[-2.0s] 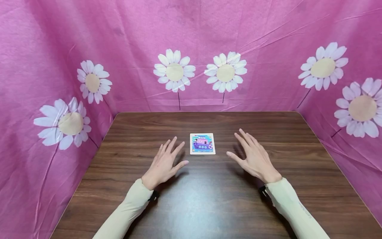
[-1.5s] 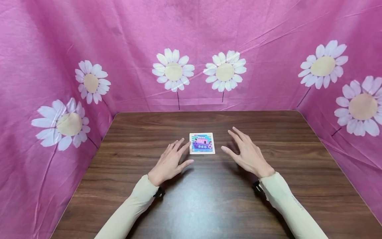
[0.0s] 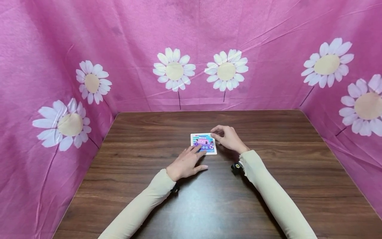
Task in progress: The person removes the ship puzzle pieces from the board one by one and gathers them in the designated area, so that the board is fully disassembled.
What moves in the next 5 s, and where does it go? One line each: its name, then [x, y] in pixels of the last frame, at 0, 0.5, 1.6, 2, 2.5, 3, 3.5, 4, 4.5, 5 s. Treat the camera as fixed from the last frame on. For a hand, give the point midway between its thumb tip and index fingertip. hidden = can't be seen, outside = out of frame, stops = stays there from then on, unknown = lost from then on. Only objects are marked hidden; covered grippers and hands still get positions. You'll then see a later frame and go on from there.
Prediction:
teal and white striped corner puzzle piece: [197, 138] [197, 138] [197, 138] [196, 138] [199, 136] [210, 133] [220, 134] [222, 136] stops
right hand: [215, 134] [208, 135] [203, 137] [202, 137] [205, 135] [217, 132] [226, 133] [229, 135] [230, 136] [232, 131]

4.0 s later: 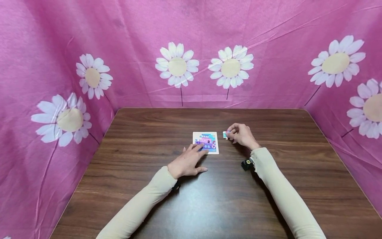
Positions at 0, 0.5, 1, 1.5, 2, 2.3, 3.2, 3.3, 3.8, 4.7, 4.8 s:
right hand: [231, 134] [233, 135] [235, 130] [237, 128] [221, 131] [213, 133] [205, 137] [205, 138] [205, 138] [208, 136] [209, 135]

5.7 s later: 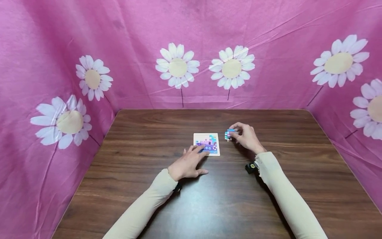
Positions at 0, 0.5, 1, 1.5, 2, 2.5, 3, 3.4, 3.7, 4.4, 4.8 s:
blue puzzle piece with ship's top deck: [231, 132] [238, 135] [239, 136] stops
right hand: [234, 132] [242, 135] [243, 136] [244, 135] [242, 132] [230, 132] [219, 135] [216, 139] stops

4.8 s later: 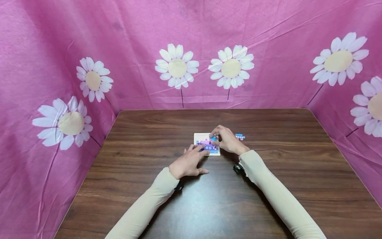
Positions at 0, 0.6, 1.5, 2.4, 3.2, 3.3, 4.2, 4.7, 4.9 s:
light blue corner puzzle piece: [214, 138] [216, 136] [235, 133] [249, 134] stops
right hand: [215, 141] [219, 134] [240, 131] [254, 134] [254, 135] [254, 135] [254, 135] [250, 128] [244, 128]

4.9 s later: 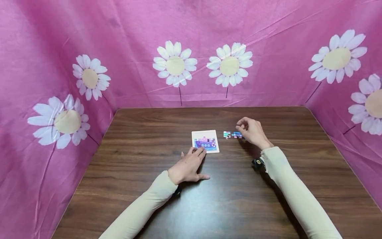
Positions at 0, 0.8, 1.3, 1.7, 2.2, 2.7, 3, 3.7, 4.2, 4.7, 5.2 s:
purple puzzle piece with ship's bow: [199, 141] [199, 141] [199, 141] [199, 141] [199, 142] [199, 141] [199, 141] [202, 140] [216, 140] [225, 141] [227, 142]
right hand: [242, 126] [215, 133] [209, 138] [206, 140] [205, 141] [205, 141] [206, 141] [208, 139] [222, 138] [232, 139] [234, 143]

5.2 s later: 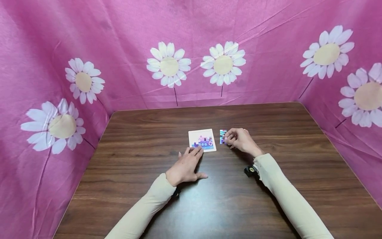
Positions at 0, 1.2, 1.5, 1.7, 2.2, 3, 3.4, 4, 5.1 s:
pink puzzle piece with ship's cabin: [202, 140] [202, 140] [202, 140] [202, 140] [202, 140] [201, 141] [201, 141] [202, 139] [222, 134]
right hand: [230, 141] [228, 134] [224, 132] [220, 132] [210, 135] [205, 137] [205, 137] [204, 138] [226, 133]

